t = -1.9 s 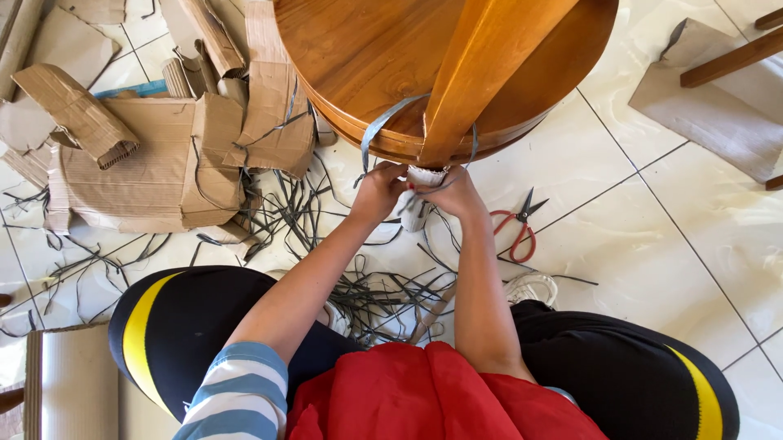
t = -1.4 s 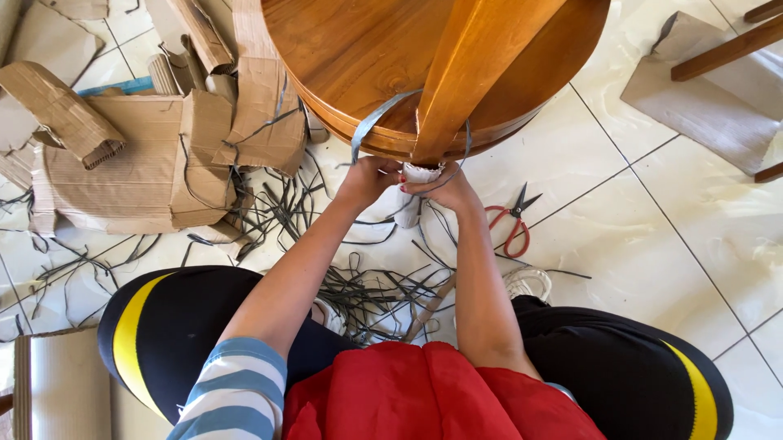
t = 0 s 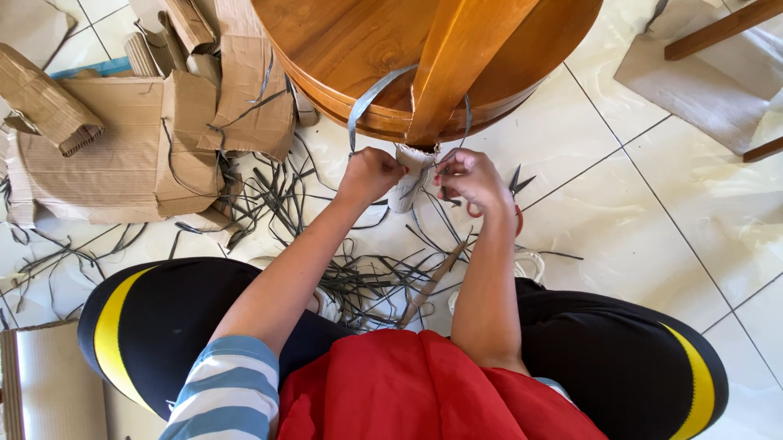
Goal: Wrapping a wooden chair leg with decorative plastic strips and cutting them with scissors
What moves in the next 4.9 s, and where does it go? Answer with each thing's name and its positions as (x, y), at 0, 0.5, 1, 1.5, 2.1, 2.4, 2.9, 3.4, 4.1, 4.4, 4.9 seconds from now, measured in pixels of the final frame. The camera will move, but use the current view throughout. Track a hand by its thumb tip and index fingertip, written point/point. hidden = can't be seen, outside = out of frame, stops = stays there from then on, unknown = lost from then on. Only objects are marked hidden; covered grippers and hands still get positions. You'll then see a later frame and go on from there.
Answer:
dark grey plastic tie strip: (425, 183) (417, 176) (412, 166) (423, 168) (410, 172) (422, 175) (418, 178) (420, 181) (416, 184) (417, 184) (418, 177)
blue-grey plastic strip: (367, 98) (367, 98) (377, 94) (390, 94) stops
left hand: (404, 173)/(397, 176) (413, 172)/(415, 175) (413, 165)/(415, 177) (409, 164)/(411, 178) (413, 175)/(415, 182) (410, 172)/(415, 174) (414, 177)/(418, 178) (416, 171)/(414, 169) (415, 176)/(412, 167) (422, 162)/(415, 165) (416, 173)/(412, 175)
right hand: (439, 181)/(439, 170) (423, 179)/(424, 170) (416, 172)/(421, 161) (625, 123)/(636, 102) (416, 169)/(419, 188) (462, 186)/(476, 197) (421, 169)/(426, 179) (431, 187)/(432, 187) (417, 183)/(429, 175) (420, 189)/(425, 189) (424, 174)/(430, 166)

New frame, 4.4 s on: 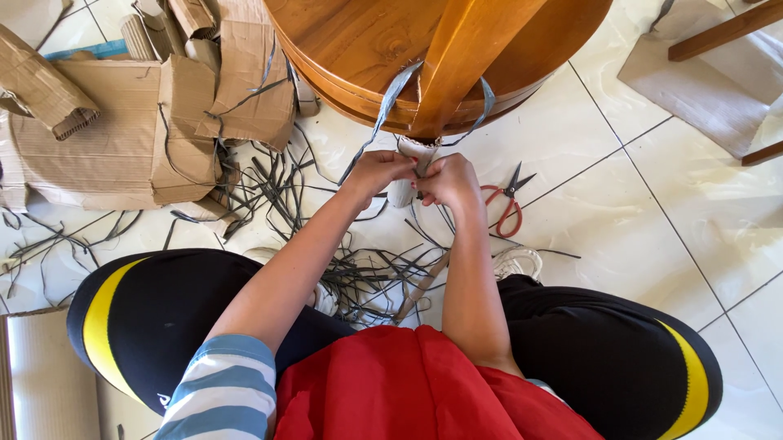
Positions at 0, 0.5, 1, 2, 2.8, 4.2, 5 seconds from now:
dark grey plastic tie strip: (415, 183) (416, 176) (421, 169) (449, 149) (422, 168) (416, 156) (438, 154)
left hand: (420, 161)/(413, 164) (414, 172)/(409, 175) (415, 179)/(418, 165) (410, 178)/(410, 171) (419, 176)/(415, 166) (390, 160)/(397, 163) (424, 185)/(426, 190)
right hand: (418, 188)/(423, 189) (423, 174)/(428, 166) (423, 174)/(427, 156) (466, 172)/(467, 176) (430, 175)/(433, 167) (454, 140)/(448, 155) (465, 141)/(457, 154)

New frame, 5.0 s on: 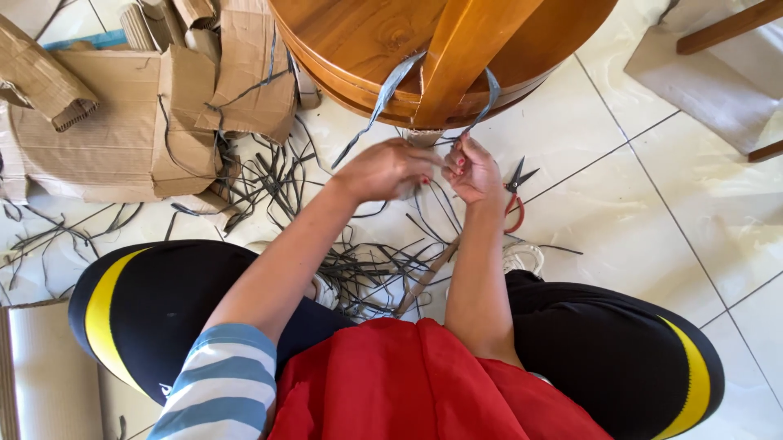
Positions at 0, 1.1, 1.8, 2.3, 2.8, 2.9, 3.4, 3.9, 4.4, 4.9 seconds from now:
dark grey plastic tie strip: (442, 144) (435, 154) (431, 151) (422, 155) (426, 164) (428, 155) stops
left hand: (428, 176)/(430, 181) (426, 152)/(425, 154) (421, 154)/(423, 139) (412, 152)/(403, 156) (414, 154)/(414, 151) (416, 154)/(417, 150) (426, 150)/(420, 146) (428, 159)/(427, 146) (428, 162)/(426, 148) (422, 158)/(420, 155)
right hand: (469, 131)/(460, 144) (446, 157)/(448, 150) (432, 146)/(434, 149) (431, 154)/(432, 154) (438, 146)/(439, 148) (441, 151)/(441, 152) (431, 164)/(433, 153) (434, 154)/(434, 144) (434, 158)/(431, 151) (425, 162)/(430, 156)

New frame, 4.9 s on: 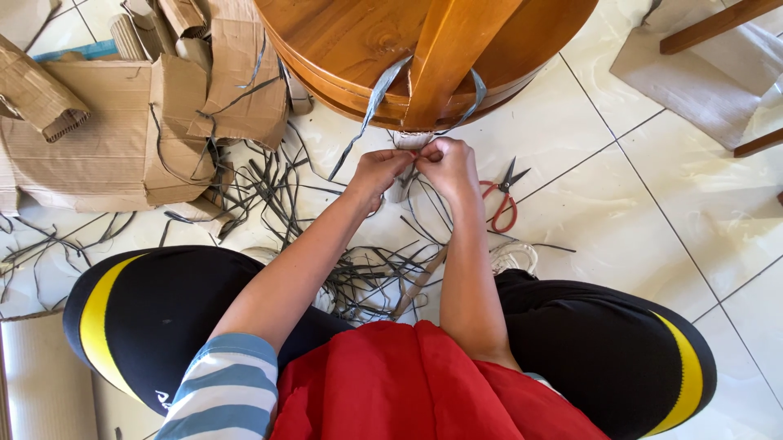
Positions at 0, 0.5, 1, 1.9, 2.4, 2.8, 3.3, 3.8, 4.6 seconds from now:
left hand: (413, 159)/(411, 155) (417, 160)/(417, 155) (411, 162)/(410, 157) (402, 163)/(396, 160) (405, 165)/(403, 162) (403, 168)/(403, 166) (273, 222)/(281, 224) (256, 207)/(289, 172) (286, 187)/(292, 170)
right hand: (415, 163)/(421, 157) (421, 157)/(426, 154) (422, 154)/(433, 144) (433, 156)/(438, 139) (434, 140)/(442, 136) (419, 180)/(422, 186) (373, 243)/(373, 236) (328, 243)/(334, 232) (341, 162)/(330, 162)

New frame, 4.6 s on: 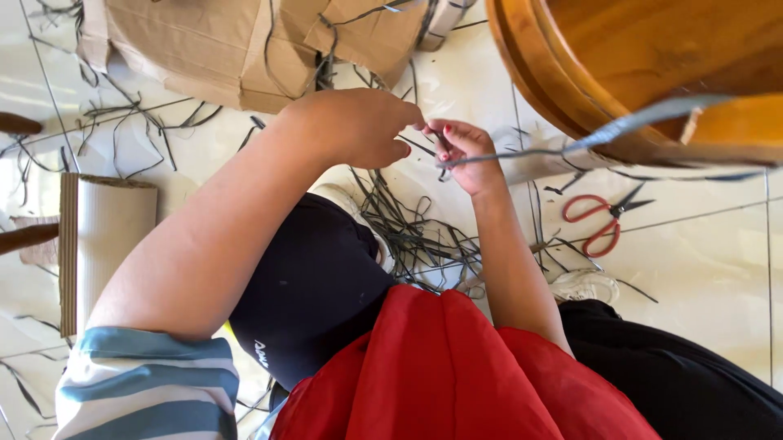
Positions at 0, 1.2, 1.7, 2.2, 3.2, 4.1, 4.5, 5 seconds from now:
red-handled scissors: (608, 215) (608, 215) (608, 215) (608, 215) (608, 215) (608, 215) (608, 204) (581, 197)
dark grey plastic tie strip: (570, 169) (570, 169) (570, 169) (570, 169) (570, 169) (535, 143) (554, 143) (556, 136)
dark plastic strip scrap: (438, 141) (417, 148) (417, 148) (456, 186) (558, 192) (489, 162) hidden hidden
left hand: (398, 149)/(406, 127) (389, 166)/(401, 131) (424, 288)/(437, 274) (416, 231)/(420, 225) (443, 212)/(450, 213) (517, 174)/(510, 157) (519, 172)/(524, 164) (529, 173)/(527, 142)
right hand: (447, 125)/(434, 120) (449, 183)/(448, 176) (420, 192)/(429, 161) (477, 192)/(471, 197) (652, 196)/(642, 196) (512, 176)/(509, 186) (525, 193)/(542, 195) (499, 190)/(522, 198)

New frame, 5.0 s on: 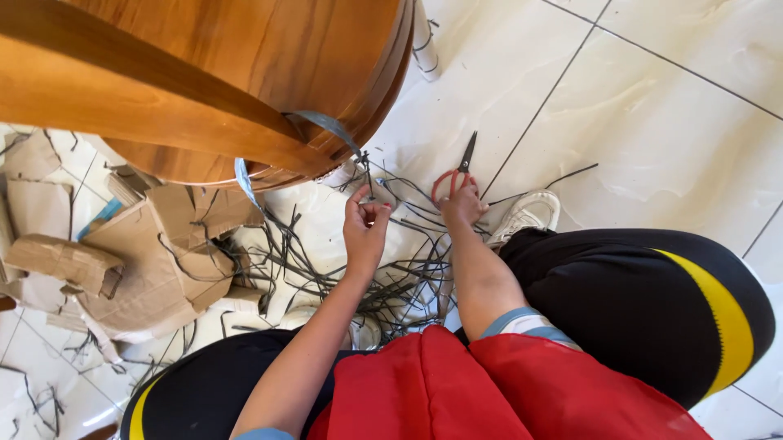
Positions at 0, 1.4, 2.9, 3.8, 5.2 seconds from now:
red-handled scissors: (462, 172) (412, 258) (263, 356) (241, 376) (240, 385)
dark grey plastic tie strip: (367, 177) (320, 235) (314, 244) (337, 220) (328, 211)
left hand: (389, 209)/(370, 188) (302, 258)/(305, 250) (310, 267)/(317, 260) (331, 236)/(333, 227) (321, 225)/(325, 220)
right hand: (444, 198)/(470, 184) (477, 232)/(482, 217) (383, 265)/(395, 259) (370, 280)/(385, 267) (379, 295)/(380, 263)

